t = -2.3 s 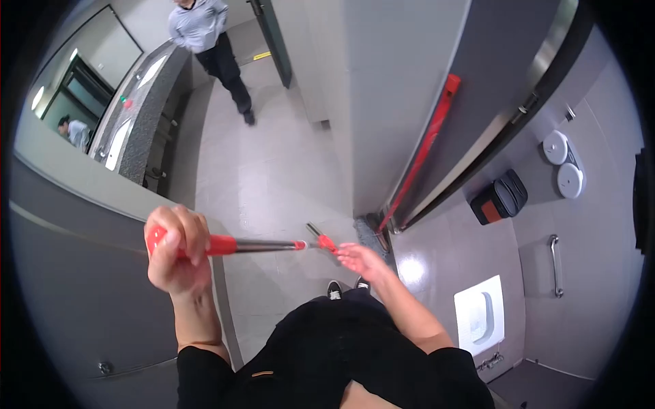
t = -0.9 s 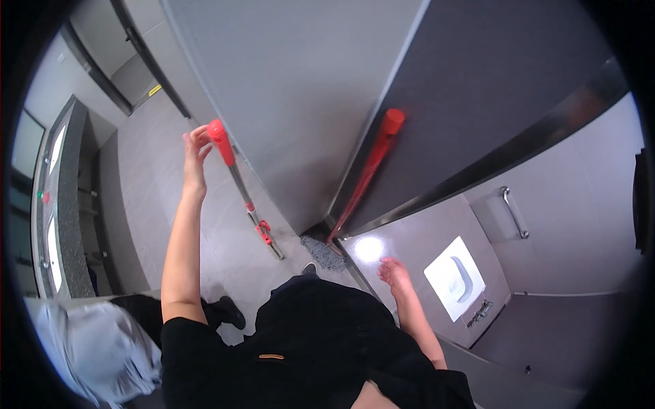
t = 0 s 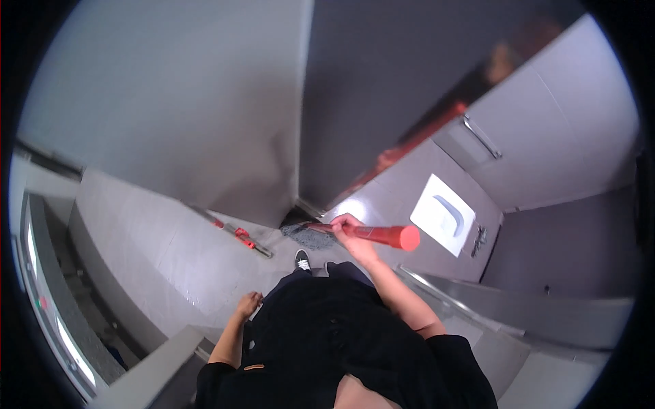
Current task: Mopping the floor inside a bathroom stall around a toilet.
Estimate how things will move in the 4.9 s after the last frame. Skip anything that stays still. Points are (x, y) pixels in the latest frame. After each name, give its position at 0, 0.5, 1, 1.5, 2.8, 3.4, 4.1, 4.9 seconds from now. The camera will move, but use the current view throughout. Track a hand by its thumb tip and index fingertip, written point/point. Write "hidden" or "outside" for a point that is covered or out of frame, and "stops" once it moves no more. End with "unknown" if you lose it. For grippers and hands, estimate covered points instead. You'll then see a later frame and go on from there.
red-handled mop with grey strings: (343, 229) (475, 244) (548, 255) (546, 228) (516, 231) (524, 218) (540, 209) (578, 192)
left hand: (260, 298)/(258, 305) (247, 289)/(250, 291) (285, 300)/(286, 301) (301, 309)/(301, 310) (287, 256)/(289, 259) (299, 253)/(301, 255) (364, 243)/(367, 244) (383, 195)/(384, 197)
right hand: (334, 232)/(334, 231) (479, 237)/(478, 232) (616, 250)/(618, 245) (567, 215)/(568, 210) (529, 226)/(528, 223) (533, 210)/(533, 207) (544, 201)/(544, 200) (600, 203)/(600, 200)

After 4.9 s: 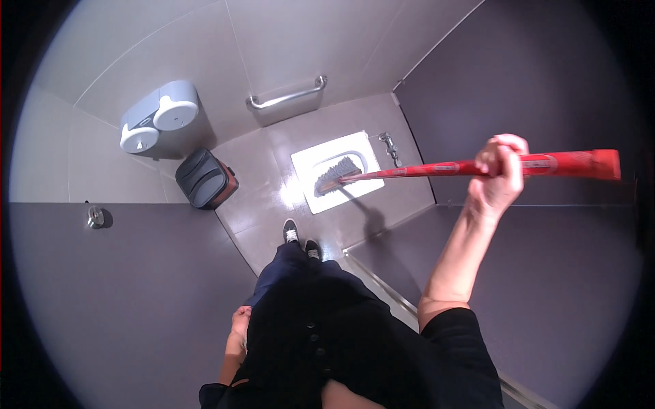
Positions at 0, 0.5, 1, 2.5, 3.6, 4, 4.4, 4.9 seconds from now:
red-handled mop with grey strings: (425, 170) (392, 142) (410, 140) (449, 120) (423, 128) (435, 122) (444, 115) (442, 112)
left hand: (249, 314)/(251, 315) (231, 292)/(233, 293) (228, 269)/(231, 271) (334, 257)/(336, 256) (356, 259)/(358, 259) (374, 251)/(376, 252) (379, 250)/(380, 250) (376, 255)/(377, 255)
right hand: (501, 152)/(498, 146) (462, 114)/(457, 109) (458, 119)/(452, 114) (495, 114)/(489, 114) (486, 95)/(479, 97) stops

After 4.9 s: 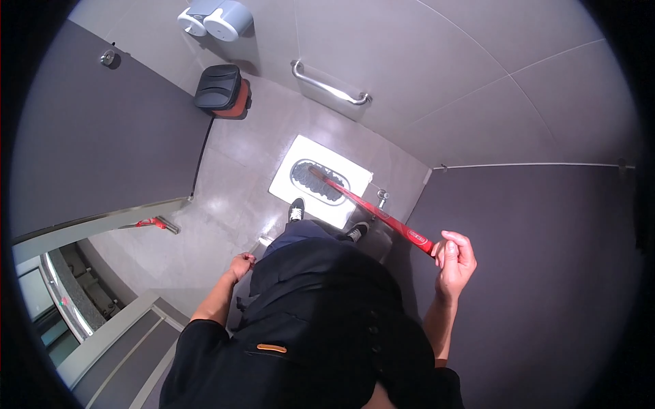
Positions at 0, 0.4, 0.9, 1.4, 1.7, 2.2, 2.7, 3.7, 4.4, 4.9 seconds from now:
red-handled mop with grey strings: (377, 212) (374, 213) (362, 212) (356, 214) (357, 216) (376, 221) (336, 219) (344, 191) (318, 181) (292, 190)
left hand: (252, 264)/(254, 265) (251, 263)/(252, 264) (237, 256)/(238, 258) (222, 246)/(225, 248) (220, 247)/(222, 248) (230, 258)/(231, 262) (238, 264)/(239, 265) (233, 266)/(236, 266) (236, 268)/(239, 269) (241, 265)/(243, 266)
right hand: (449, 247)/(442, 240) (458, 247)/(457, 236) (449, 260)/(441, 257) (439, 265)/(435, 259) (438, 264)/(436, 261) (443, 256)/(436, 255) (440, 224)/(439, 210) (389, 199)/(384, 199) (362, 187)/(359, 187) (343, 186)/(340, 187)

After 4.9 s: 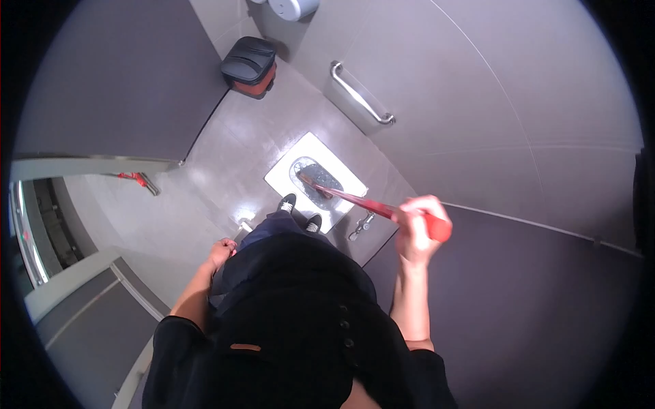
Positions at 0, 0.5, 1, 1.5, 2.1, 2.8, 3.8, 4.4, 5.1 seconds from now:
red-handled mop with grey strings: (361, 202) (392, 224) (361, 191) (368, 199) (373, 209) (371, 194) (370, 199) (362, 219) (394, 227)
right hand: (413, 214)/(411, 214) (595, 316)/(594, 316) (417, 202)/(415, 200) (427, 210)/(425, 209) (427, 224)/(428, 224) (429, 195)/(427, 192) (414, 210)/(416, 208) (420, 242)/(418, 241) (510, 279)/(511, 285)

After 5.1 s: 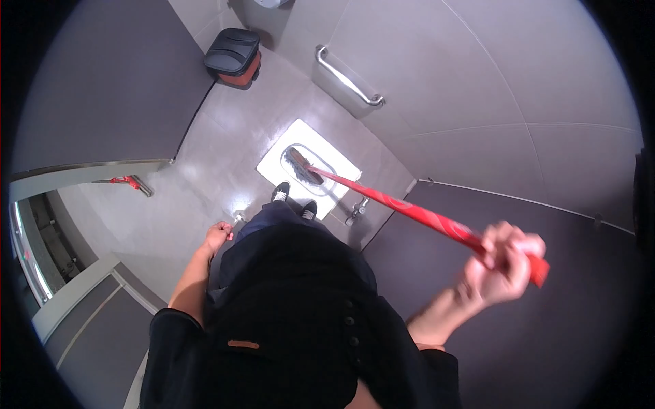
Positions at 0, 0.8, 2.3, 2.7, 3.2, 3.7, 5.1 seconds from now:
red-handled mop with grey strings: (389, 201) (395, 199) (387, 189) (378, 198) (385, 190) (376, 194) (430, 207)
right hand: (511, 249)/(512, 255) (441, 222)/(441, 222) (438, 206)/(440, 204) (414, 217)/(415, 218) (425, 209)/(426, 210) (407, 208)/(407, 210) (589, 243)/(578, 248)

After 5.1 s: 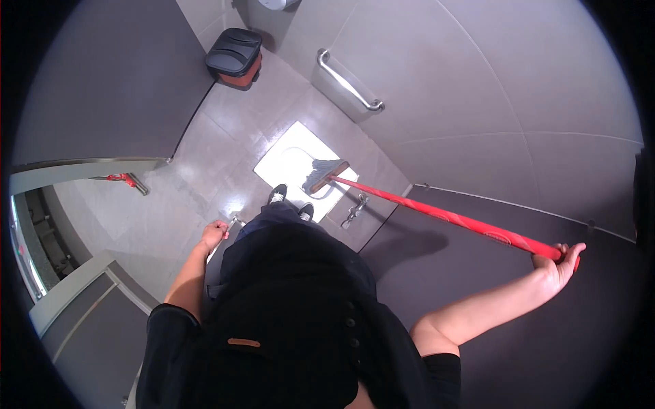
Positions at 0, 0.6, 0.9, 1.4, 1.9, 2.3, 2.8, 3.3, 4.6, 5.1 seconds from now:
red-handled mop with grey strings: (428, 210) (399, 178) (408, 197) (402, 202) (415, 210) (409, 212) (403, 214) (379, 209) (362, 201) hidden
left hand: (224, 232)/(227, 233) (226, 234)/(228, 235) (223, 236)/(226, 238) (214, 232)/(217, 235) (214, 231)/(216, 232) (216, 234)/(217, 235) (222, 231)/(223, 231) (220, 222)/(222, 224) (222, 217)/(225, 219) (226, 223)/(228, 225)
right hand: (584, 243)/(572, 248) (494, 192)/(486, 178) (568, 247)/(545, 252) (463, 231)/(456, 241) (453, 228)/(449, 239) (444, 231)/(442, 241) (431, 236)/(428, 244) (416, 229)/(414, 245) (412, 230)/(410, 246) unknown

